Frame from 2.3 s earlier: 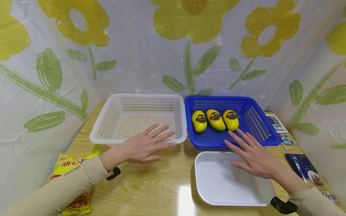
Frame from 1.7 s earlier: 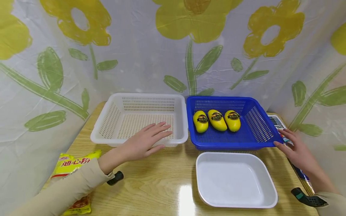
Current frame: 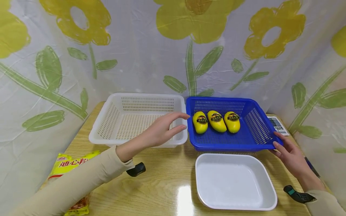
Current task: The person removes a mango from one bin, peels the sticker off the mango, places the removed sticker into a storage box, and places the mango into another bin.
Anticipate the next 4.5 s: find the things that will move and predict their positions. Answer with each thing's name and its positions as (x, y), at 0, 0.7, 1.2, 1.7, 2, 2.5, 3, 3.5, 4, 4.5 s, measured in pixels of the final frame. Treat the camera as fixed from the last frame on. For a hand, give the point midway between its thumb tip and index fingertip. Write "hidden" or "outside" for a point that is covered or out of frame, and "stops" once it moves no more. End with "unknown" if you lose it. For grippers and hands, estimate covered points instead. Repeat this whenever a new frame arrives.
yellow mango: (200, 122) (200, 122) (200, 122) (204, 125) (205, 124) (206, 125) (206, 125) (205, 124) (205, 124) (207, 121)
black and gold fruit sticker: (202, 120) (202, 120) (202, 120) hidden hidden hidden hidden hidden hidden (211, 117)
left hand: (183, 122) (204, 105) (200, 107) (202, 119) (203, 118) (205, 119) (204, 118) (206, 119) (207, 118) (208, 116)

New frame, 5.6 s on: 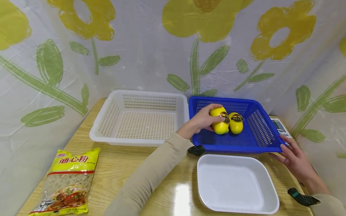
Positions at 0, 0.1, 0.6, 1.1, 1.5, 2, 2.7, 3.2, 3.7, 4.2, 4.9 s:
yellow mango: (219, 119) (219, 120) (213, 131) (182, 166) (168, 176) (170, 172) (171, 174) (172, 172) (171, 173) (169, 170) (167, 170)
black and gold fruit sticker: (224, 117) (224, 118) (218, 131) (185, 171) (172, 177) (174, 173) (175, 172) (175, 171) (175, 171) (171, 168) (169, 168)
left hand: (218, 113) (218, 113) (213, 125) (182, 161) (169, 169) (171, 166) (172, 166) (172, 165) (172, 167) (168, 164) (165, 164)
right hand: (274, 141) (274, 141) (274, 141) (274, 141) (274, 141) (274, 141) (263, 135) (215, 149) (185, 160) (175, 158) (170, 162)

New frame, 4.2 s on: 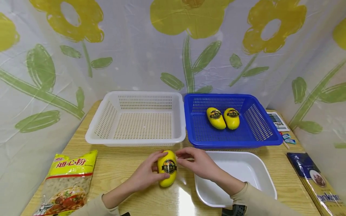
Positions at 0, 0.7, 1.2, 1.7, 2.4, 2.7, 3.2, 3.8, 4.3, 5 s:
black and gold fruit sticker: (169, 167) (167, 166) (167, 167) (167, 167) (167, 167) (167, 168) (167, 167) (170, 168) (170, 168) (204, 171)
right hand: (172, 156) (167, 161) (166, 163) (165, 162) (165, 162) (164, 163) (164, 163) (167, 163) (166, 162) (200, 167)

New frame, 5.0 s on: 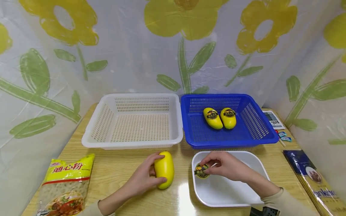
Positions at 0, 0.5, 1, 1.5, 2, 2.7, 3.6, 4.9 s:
left hand: (161, 167) (162, 167) (162, 167) (162, 167) (162, 167) (162, 167) (163, 167) (97, 127)
right hand: (197, 168) (204, 168) (204, 169) (200, 173) (201, 173) (200, 173) (199, 160) (171, 158)

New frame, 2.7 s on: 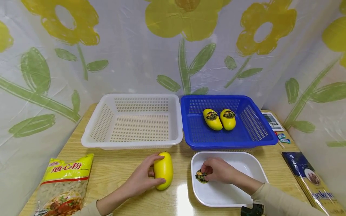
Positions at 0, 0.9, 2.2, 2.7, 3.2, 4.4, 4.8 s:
yellow mango: (163, 171) (164, 171) (164, 171) (164, 171) (163, 171) (157, 167) (157, 168)
left hand: (161, 168) (162, 167) (96, 127) (89, 133) stops
right hand: (200, 174) (198, 161) (170, 159) (165, 161) (159, 165) (150, 163) (150, 165)

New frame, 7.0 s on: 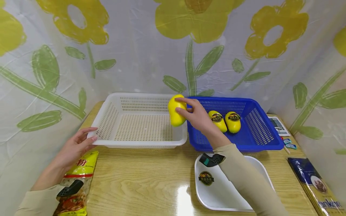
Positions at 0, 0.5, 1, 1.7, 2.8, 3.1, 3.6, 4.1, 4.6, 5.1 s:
yellow mango: (177, 110) (162, 113) (157, 123) (157, 130) stops
left hand: (95, 133) (96, 133) (95, 133) (96, 133) (95, 133) (95, 134) (95, 133) (95, 133) (90, 123) (90, 113)
right hand: (172, 105) (155, 106) (150, 116) (150, 124) (159, 112) (181, 125) (229, 158) (275, 152) (274, 138) (267, 137)

